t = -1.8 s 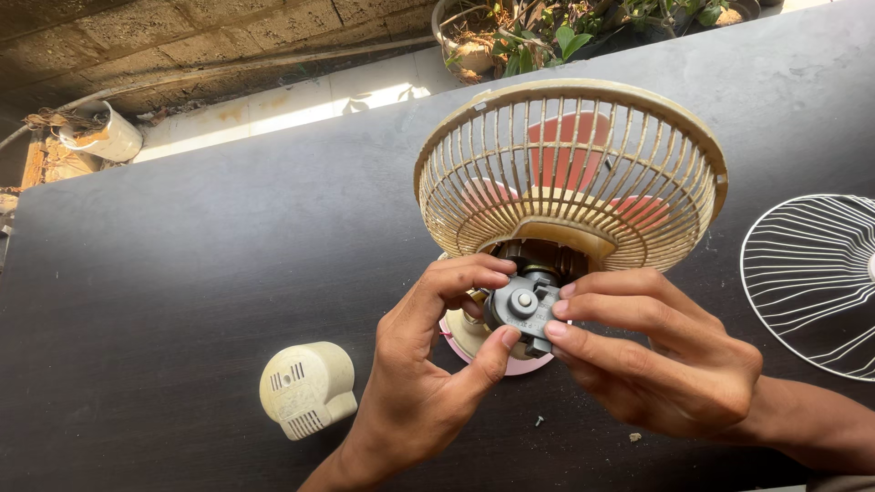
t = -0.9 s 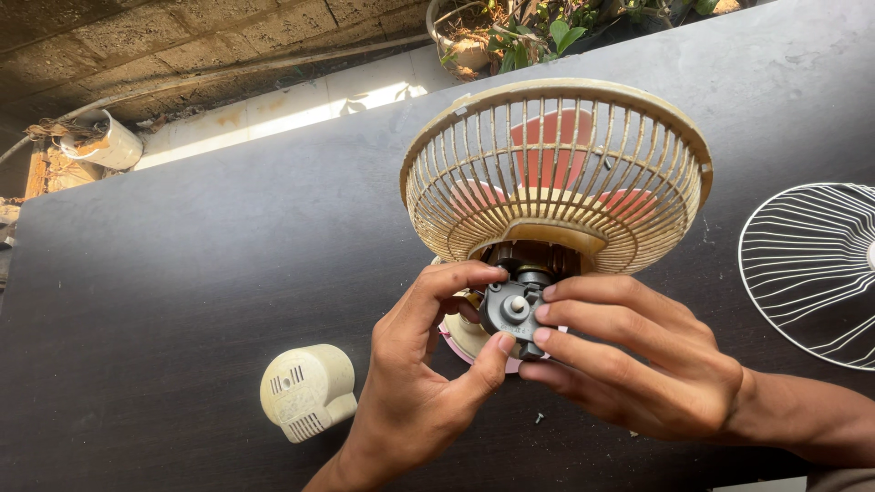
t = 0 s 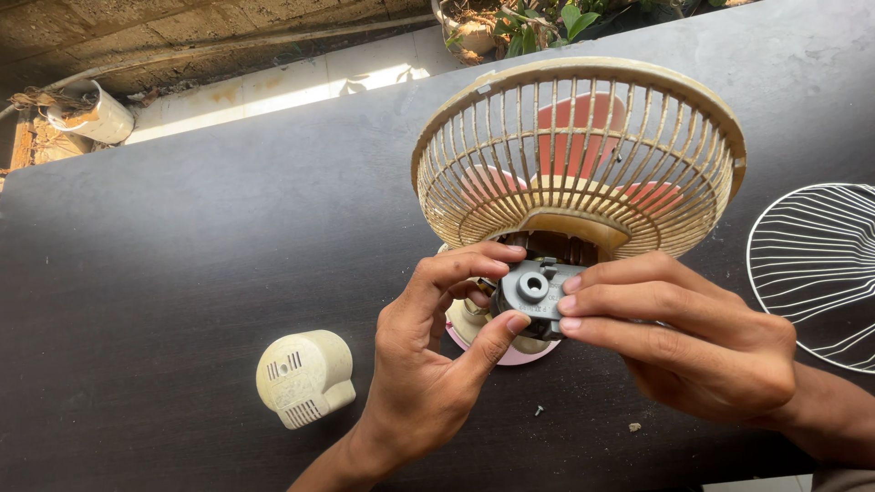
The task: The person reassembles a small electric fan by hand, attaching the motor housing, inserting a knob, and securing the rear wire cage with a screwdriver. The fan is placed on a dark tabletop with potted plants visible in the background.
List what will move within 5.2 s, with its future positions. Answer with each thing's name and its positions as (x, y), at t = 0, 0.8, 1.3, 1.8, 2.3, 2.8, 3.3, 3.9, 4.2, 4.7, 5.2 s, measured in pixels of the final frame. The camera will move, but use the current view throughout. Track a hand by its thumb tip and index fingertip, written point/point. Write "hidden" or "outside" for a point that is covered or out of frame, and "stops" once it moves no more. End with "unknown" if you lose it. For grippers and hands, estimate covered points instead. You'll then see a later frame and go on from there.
gray plastic gearbox cover: (541, 294) (533, 301) (532, 314) (526, 300) (545, 301) (545, 301) (545, 301) (545, 301) (545, 301) (545, 301) (560, 312)
small silver screw: (539, 409) (539, 409) (539, 409) (539, 409) hidden hidden hidden hidden hidden (601, 369) (582, 314)
left hand: (522, 322)/(501, 271) (514, 328)/(505, 274) (519, 342)/(516, 275) (512, 331)/(503, 271) (623, 425)/(630, 419) (543, 417)/(555, 399) (532, 426)/(543, 403) (547, 433)/(562, 408) (584, 456)/(615, 439) (598, 409)/(574, 395) (530, 345)/(536, 341)
right hand: (582, 328)/(573, 313) (583, 346)/(559, 325) (575, 344)/(564, 339) (572, 340)/(564, 322) (646, 413)/(638, 365) (754, 353)/(779, 324) (721, 365)/(735, 334) (659, 398)/(657, 369) (648, 397)/(650, 376) (609, 386)/(612, 368) (589, 331)/(595, 323)

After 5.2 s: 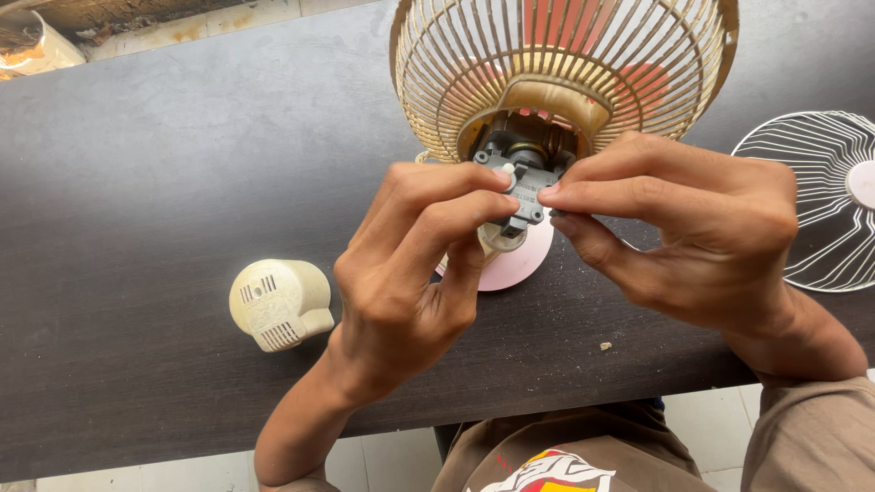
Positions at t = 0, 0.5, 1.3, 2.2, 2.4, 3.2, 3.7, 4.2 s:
gray plastic gearbox cover: (524, 190) (516, 179) (513, 178) (505, 178) stops
purple screwdriver with brass cap: hidden hidden hidden hidden hidden (667, 274) (687, 280) (736, 286)
small silver screw: (551, 210) (527, 202) (527, 197) hidden hidden hidden hidden hidden
left hand: (491, 218)/(493, 199) (489, 227)/(507, 195) (479, 220)/(508, 183) (544, 310)/(507, 191) (595, 371)/(564, 230) (652, 284)/(682, 253) (689, 287)/(714, 264) (779, 301)/(838, 270)
right hand: (551, 208)/(555, 188) (544, 210)/(534, 182) (555, 208)/(534, 176) (582, 263)/(604, 178) (632, 308)/(654, 165) (698, 308)/(709, 277) (718, 292)/(723, 273) (818, 321)/(844, 272)

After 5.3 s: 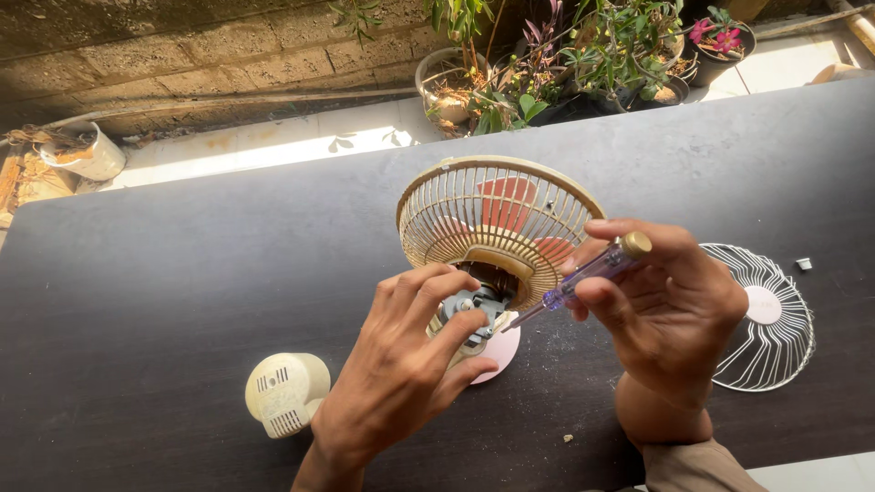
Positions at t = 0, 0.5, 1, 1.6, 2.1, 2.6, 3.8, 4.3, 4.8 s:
purple screwdriver with brass cap: (571, 286) (546, 272) (552, 287) (547, 280) (544, 287) (541, 295) (558, 301) (563, 306) (560, 309)
left hand: (494, 368)/(479, 320) (484, 357)/(476, 319) (485, 361)/(476, 326) (486, 362)/(476, 330) (488, 375)/(477, 339) stops
right hand: (588, 281)/(600, 230) (552, 268)/(580, 219) (570, 280)/(596, 221) (560, 272)/(584, 216) (556, 285)/(578, 242) (579, 320)/(577, 235) (600, 315)/(604, 253) (575, 323)/(591, 263) (539, 339)/(559, 282)

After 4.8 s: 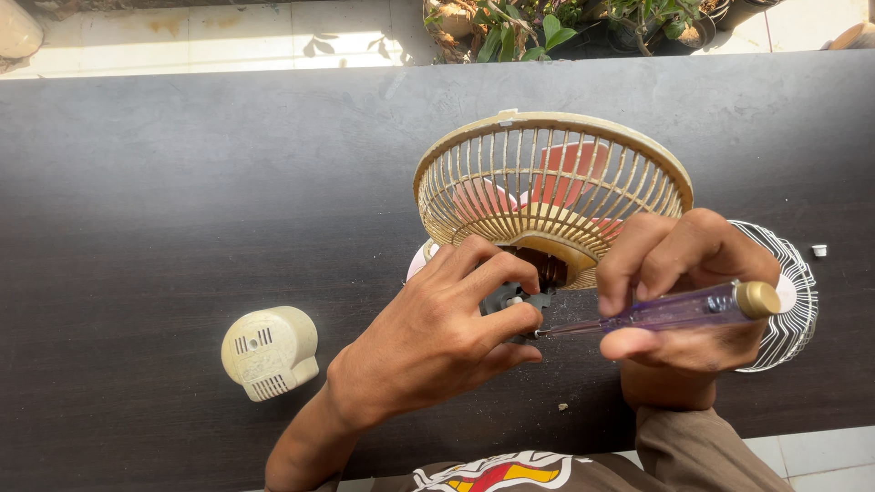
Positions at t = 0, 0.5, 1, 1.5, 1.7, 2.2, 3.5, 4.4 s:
purple screwdriver with brass cap: (648, 317) (626, 328) (640, 314) (637, 316) (631, 314) (640, 314) (642, 322) (633, 330)
left hand: (535, 369)/(525, 330) (537, 369)/(527, 330) (536, 371)/(528, 328) (535, 370)/(528, 330) (537, 370)/(527, 331) (534, 369)/(524, 328) (534, 367)/(524, 326) (530, 370)/(534, 311)
right hand: (617, 346)/(652, 287) (611, 355)/(606, 302) (609, 372)/(606, 324) (594, 362)/(609, 312) (585, 366)/(586, 307) (616, 351)/(591, 318) (599, 351)/(593, 312) (562, 360)/(576, 327)

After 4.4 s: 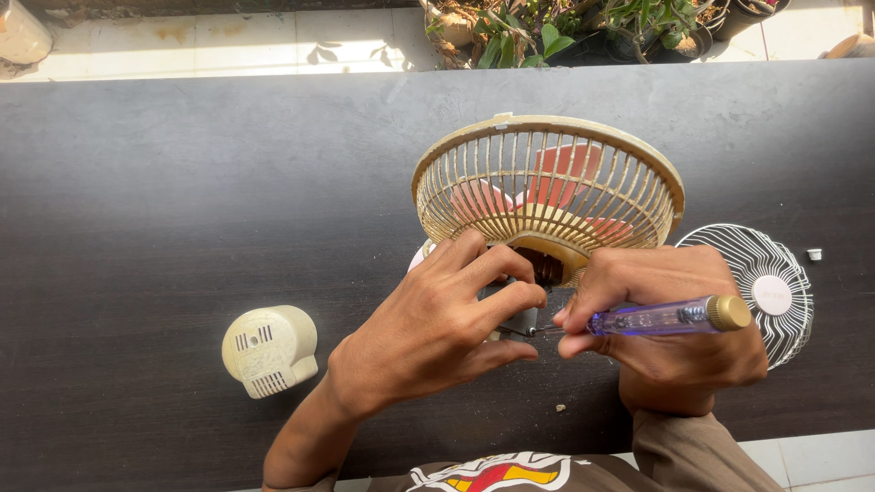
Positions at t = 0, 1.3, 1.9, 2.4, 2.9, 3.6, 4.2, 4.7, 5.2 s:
purple screwdriver with brass cap: (632, 321) (664, 350) (695, 350) (640, 318) (671, 268) (656, 242) (659, 250) (640, 258) (631, 255)
small silver screw: hidden hidden (396, 306) (431, 288) (497, 253) (500, 257) (509, 267) stops
left hand: (530, 362)/(535, 303) (396, 305)/(398, 296) (395, 306)/(391, 299) (465, 293)/(458, 273) (477, 265)/(490, 241) (481, 277)/(495, 259) (485, 285)/(498, 262) stops
right hand: (562, 352)/(576, 318) (572, 342)/(596, 308) (595, 325)/(626, 306) (558, 306)/(603, 274) (591, 257)/(687, 188) (621, 254)/(669, 168) (614, 259)/(691, 166) (602, 273)/(668, 173) (579, 258)/(672, 182)

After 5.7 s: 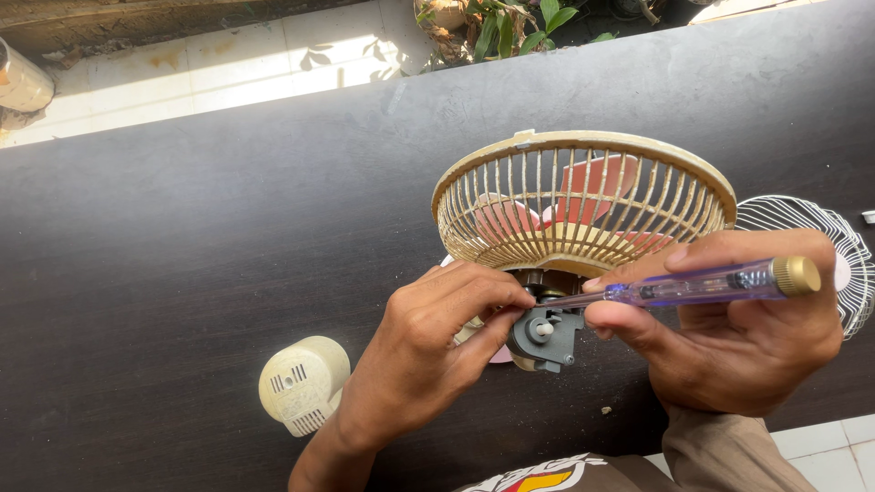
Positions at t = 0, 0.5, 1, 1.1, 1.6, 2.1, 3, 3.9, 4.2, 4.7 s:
purple screwdriver with brass cap: (664, 290) (646, 299) (622, 311) (615, 290) (630, 325) (625, 282) (618, 281) (618, 271) (619, 277) (630, 289)
left hand: (519, 322)/(524, 299) (529, 321)/(529, 304) (525, 318)/(533, 302) (526, 314)/(534, 299) (535, 323)/(537, 298) (512, 305)/(535, 283) (531, 320)/(538, 295) (531, 309)/(544, 284) (536, 316)/(540, 284) (521, 311)/(531, 302)
right hand: (608, 286)/(700, 240) (603, 316)/(608, 259) (555, 335)/(556, 287) (550, 303)/(553, 285) (550, 349)/(553, 290) (540, 303)/(574, 274) (545, 315)/(588, 243) (554, 293)/(568, 274) (556, 316)/(562, 265) (555, 308)/(564, 290)

